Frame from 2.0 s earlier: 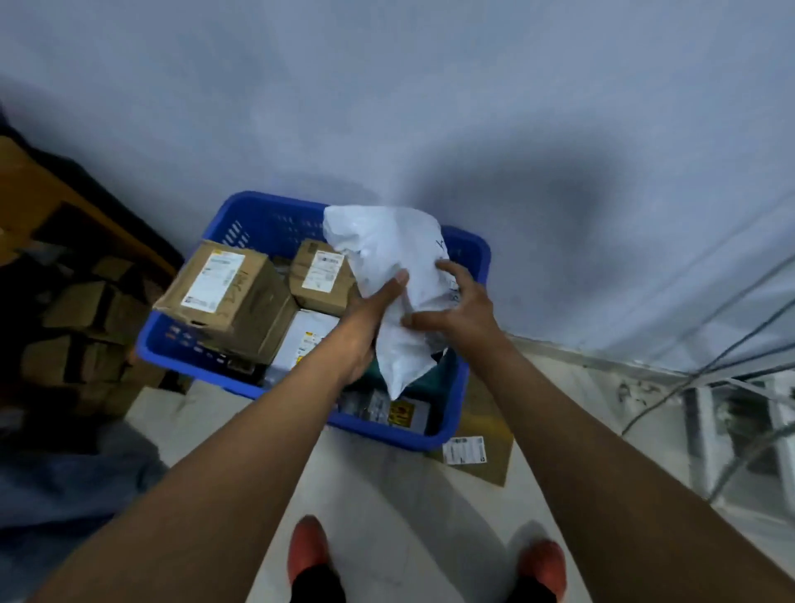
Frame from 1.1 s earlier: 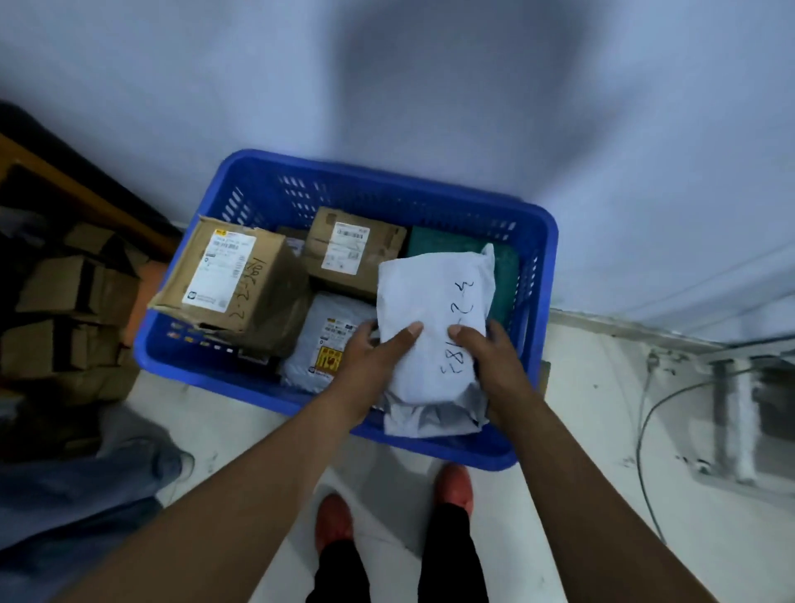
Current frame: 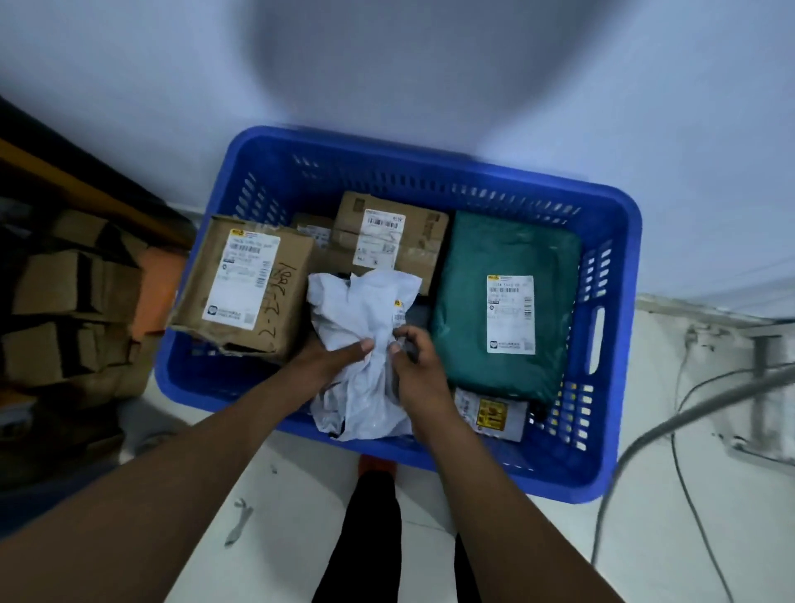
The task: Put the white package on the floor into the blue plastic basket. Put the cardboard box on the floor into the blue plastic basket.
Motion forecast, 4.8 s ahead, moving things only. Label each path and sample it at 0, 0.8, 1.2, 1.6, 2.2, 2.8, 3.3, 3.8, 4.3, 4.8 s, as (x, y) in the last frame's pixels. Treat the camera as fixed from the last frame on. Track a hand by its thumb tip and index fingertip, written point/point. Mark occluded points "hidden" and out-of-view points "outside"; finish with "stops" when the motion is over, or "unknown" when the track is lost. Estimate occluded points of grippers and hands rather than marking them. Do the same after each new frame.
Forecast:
white plastic mailer package: (363, 348) (385, 339) (383, 348) (385, 354) (378, 351) (396, 300) (290, 179) (296, 203) (297, 193) (290, 200)
left hand: (381, 337)/(362, 323) (375, 328)/(345, 290) (403, 362)/(386, 306) (398, 382)/(381, 298) (404, 348)/(364, 294) (423, 311)/(365, 240) (274, 115)/(256, 130) (267, 187)/(252, 170) (307, 179)/(297, 191) outside/(785, 321)
right hand: (391, 349)/(390, 339) (393, 350)/(411, 328) (390, 318)/(404, 302) (386, 324)/(402, 301) (466, 291)/(457, 294) (454, 260)/(419, 263) (301, 123)/(304, 140) (294, 187)/(298, 177) (375, 172)/(385, 176) outside

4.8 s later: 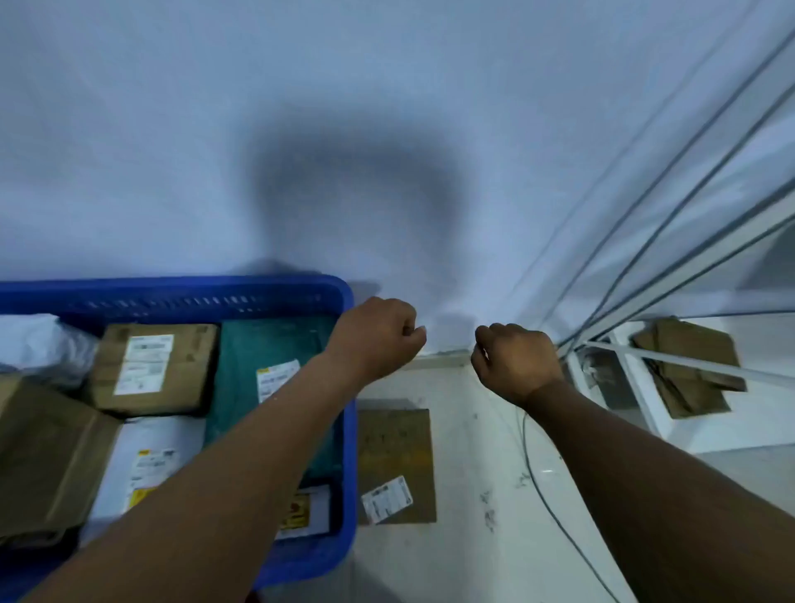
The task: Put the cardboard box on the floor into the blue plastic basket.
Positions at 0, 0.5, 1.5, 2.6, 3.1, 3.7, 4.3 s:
flat cardboard box with yellow tape, marked 3-4-3011: (394, 465) (394, 465) (417, 456) (347, 395) (279, 509) (197, 434) (181, 451)
left hand: (420, 327)/(396, 342) (522, 453)/(515, 473) (409, 484)/(395, 493) (305, 505)/(296, 489) outside (105, 424)/(91, 454) (93, 493)/(73, 447)
right hand: (484, 349)/(496, 357) (590, 453)/(597, 461) (462, 467)/(455, 466) (482, 402)/(464, 396) (349, 491)/(360, 479) (245, 426)/(243, 431) (197, 457)/(212, 445)

